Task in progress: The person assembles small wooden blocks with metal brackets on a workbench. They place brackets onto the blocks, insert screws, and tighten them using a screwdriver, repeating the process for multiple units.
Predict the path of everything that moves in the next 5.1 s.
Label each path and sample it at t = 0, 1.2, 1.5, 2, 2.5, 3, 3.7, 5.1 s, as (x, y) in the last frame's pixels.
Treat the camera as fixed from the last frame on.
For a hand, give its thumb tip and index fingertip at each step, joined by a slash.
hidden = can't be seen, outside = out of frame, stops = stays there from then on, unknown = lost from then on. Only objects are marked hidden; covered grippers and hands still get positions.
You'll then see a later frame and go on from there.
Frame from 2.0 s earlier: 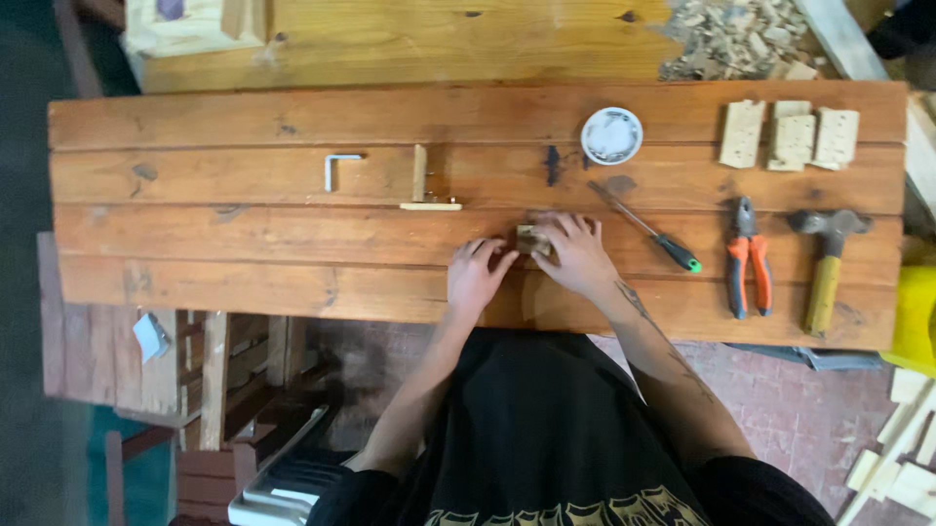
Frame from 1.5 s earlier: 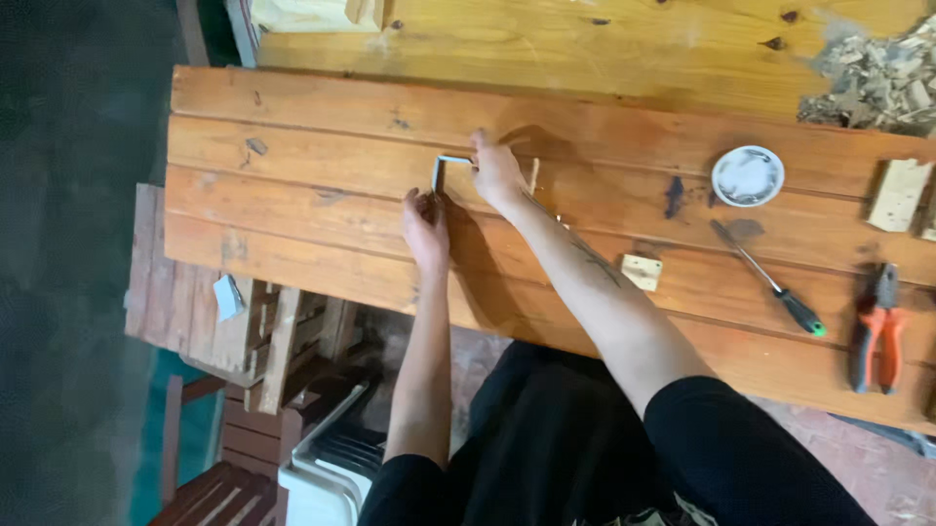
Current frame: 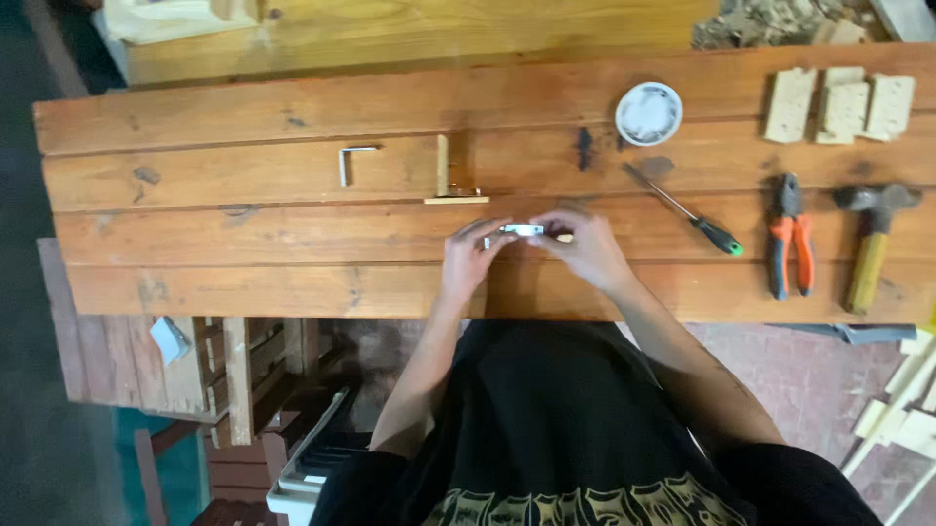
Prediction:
metal L-bracket: (519, 229) (566, 224) (565, 224) (562, 224) (564, 224) (563, 222) stops
black and green screwdriver: (693, 219) (693, 219) (693, 219) (693, 219) (693, 219) (693, 219) (693, 219) (710, 234)
left hand: (518, 240)/(514, 221) (552, 228)/(547, 215) (553, 230)/(546, 215) (565, 245)/(561, 227) (566, 243)/(566, 230) (564, 238)/(563, 230) (561, 238)/(562, 226) (567, 221)/(567, 217)
right hand: (531, 240)/(530, 224) (574, 230)/(577, 223) (575, 229)/(579, 222) (575, 229)/(577, 216) (634, 116)/(638, 116) (621, 178)/(625, 168) (579, 214)/(585, 213) (705, 247)/(720, 229)

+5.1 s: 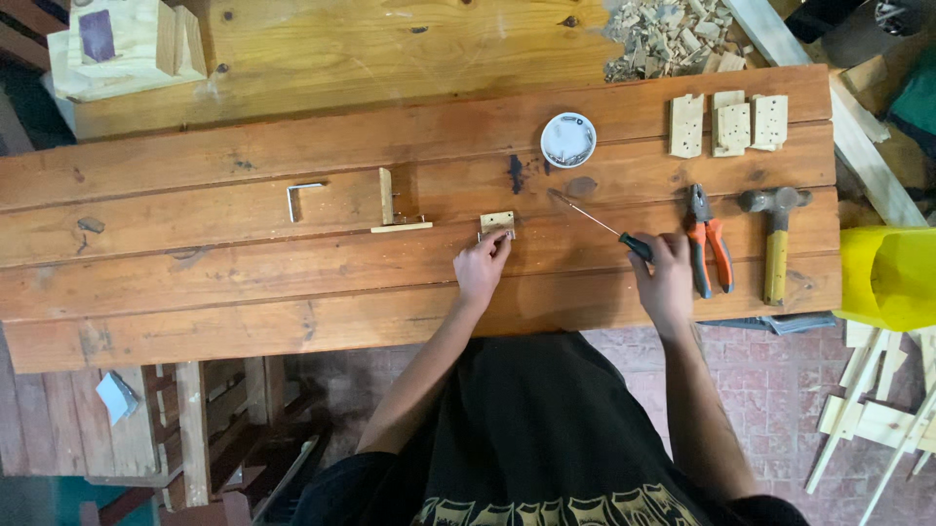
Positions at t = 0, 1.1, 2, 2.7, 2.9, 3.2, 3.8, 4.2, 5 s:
black and green screwdriver: (620, 237) (501, 234) (487, 252) (496, 239) (492, 248) (493, 243) (486, 232) stops
right hand: (629, 253)/(639, 236) (523, 233)/(532, 201) (510, 228)/(565, 235) (521, 236)/(517, 218) (516, 234)/(557, 241) (531, 236)/(521, 231) (540, 232)/(523, 224) (533, 232)/(498, 220) (532, 225)/(537, 224)

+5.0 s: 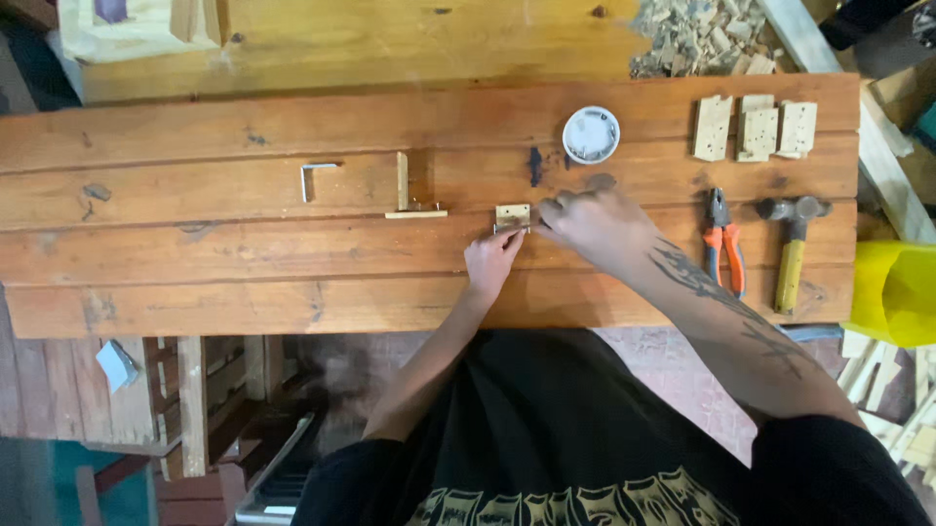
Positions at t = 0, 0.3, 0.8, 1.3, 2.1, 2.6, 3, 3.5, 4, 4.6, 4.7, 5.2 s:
small drilled wooden block: (512, 215) (512, 215) (512, 215) (512, 215) (534, 225) stops
black and green screwdriver: (540, 222) (539, 225) (537, 230) (578, 222) (616, 215) (602, 222) (602, 222) (602, 222) (602, 222) (637, 223) (626, 211) (544, 217)
left hand: (519, 231)/(519, 232) (520, 233)/(518, 232) (518, 229)/(519, 228) (522, 229)/(519, 229) (535, 250)/(511, 227) (532, 251)/(509, 208) (525, 249)/(506, 206) (525, 252)/(495, 221) (512, 228)/(512, 220) stops
right hand: (554, 219)/(560, 218) (534, 217)/(538, 190) (546, 213)/(570, 206) (547, 205)/(552, 205) (596, 188)/(606, 183) (589, 121)/(592, 123) (524, 213)/(521, 209) (516, 221)/(518, 216) (516, 221)/(518, 217) (634, 240)/(663, 218) (613, 219)/(634, 198) (538, 221)/(553, 205)

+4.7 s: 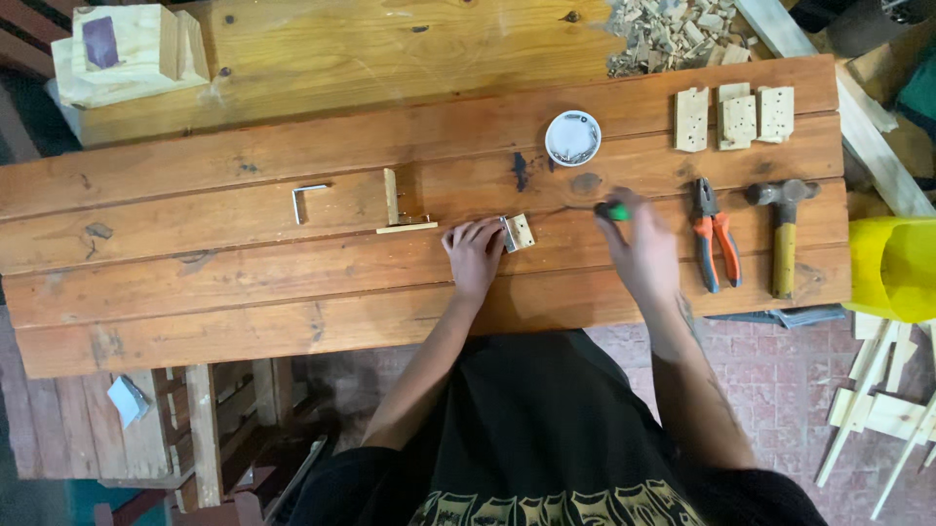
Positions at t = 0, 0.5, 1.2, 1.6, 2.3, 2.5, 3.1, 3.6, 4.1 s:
black and green screwdriver: (598, 210) (518, 222) (498, 222) (490, 224) (501, 229) hidden hidden hidden hidden
right hand: (596, 219)/(614, 197) (523, 226)/(535, 210) (521, 222)/(524, 201) (518, 220)/(515, 206) (498, 230)/(542, 223) (498, 224)/(504, 200) (508, 220)/(503, 205) (506, 216)/(489, 203) (515, 217)/(490, 202)

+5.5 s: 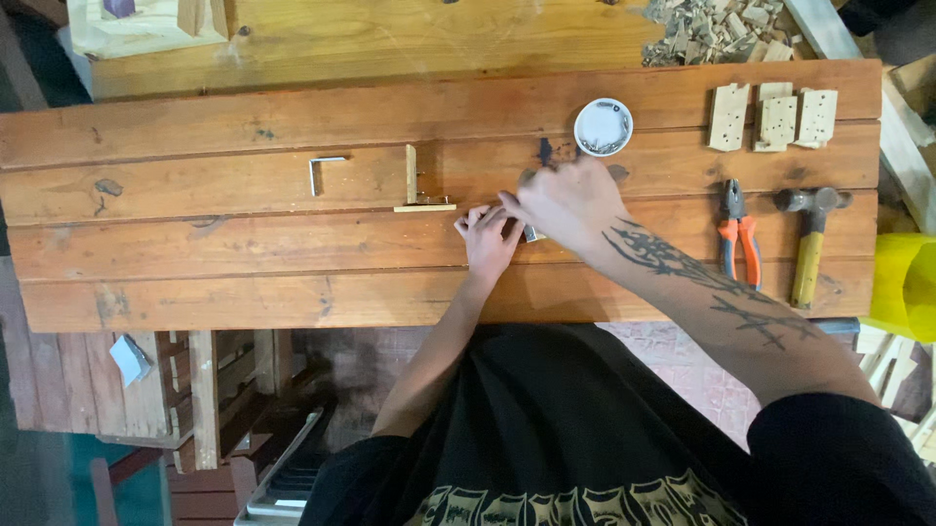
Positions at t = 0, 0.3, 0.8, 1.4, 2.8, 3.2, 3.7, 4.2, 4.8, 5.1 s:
small drilled wooden block: (537, 234) (534, 235) (537, 224) (530, 229) (525, 232) (526, 229) (531, 201) stops
metal L-bracket: (529, 232) (528, 233) (526, 225) (523, 221) (543, 231) stops
black and green screwdriver: hidden hidden (554, 209) (652, 229) (655, 222) stops
small drilled wooden block: (728, 117) (728, 117) (728, 117) (728, 117) (548, 231) (545, 236) (529, 227) stops
left hand: (523, 220)/(517, 217) (521, 220)/(515, 218) (521, 221)/(518, 216) (536, 220)/(531, 212) (528, 254)/(533, 216) (528, 251)/(517, 201) (540, 240)/(529, 224) (536, 237)/(539, 216) stops
right hand: (508, 199)/(542, 198) (534, 201)/(519, 197) (544, 215)/(580, 225) (646, 245)/(671, 248) (558, 227)/(558, 215) (558, 224)/(561, 219) (552, 231)/(553, 225) stops

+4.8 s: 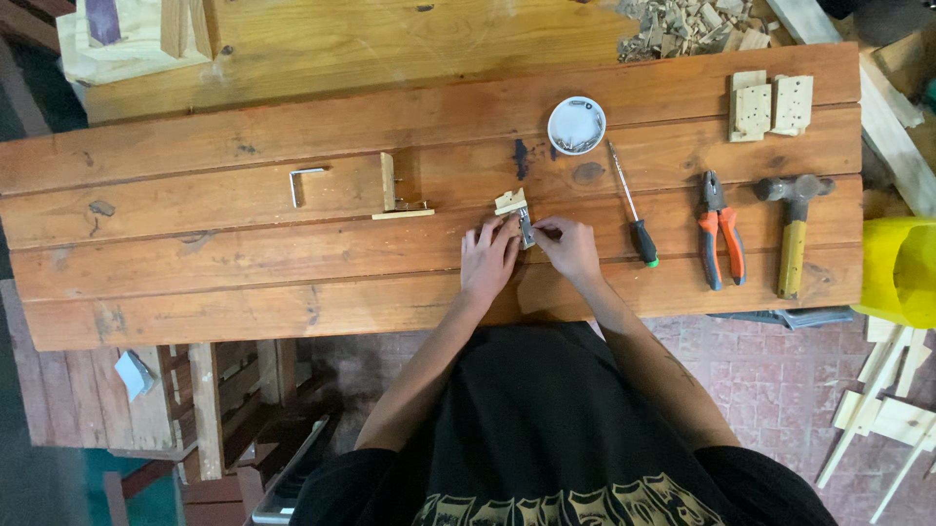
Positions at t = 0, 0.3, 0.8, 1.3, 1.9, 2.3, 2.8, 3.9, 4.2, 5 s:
black and green screwdriver: (636, 221) (636, 221) (636, 221) (636, 221) (636, 221) (636, 221) (636, 221) (636, 221) (640, 227) (561, 229)
left hand: (517, 240)/(519, 218) (517, 241)/(519, 216) (522, 242)/(522, 222) (525, 243)/(522, 222) (522, 245)/(520, 223) (520, 245)/(520, 223) (522, 241)/(521, 221) (528, 240)/(530, 234) stops
right hand: (531, 232)/(532, 226) (532, 232)/(532, 226) (531, 232)/(532, 227) (571, 148)/(569, 148) (550, 202)/(548, 196) (534, 235)/(534, 229) (535, 235)/(533, 229) (537, 238)/(544, 230) (636, 252)/(652, 238) (556, 231)/(572, 215)

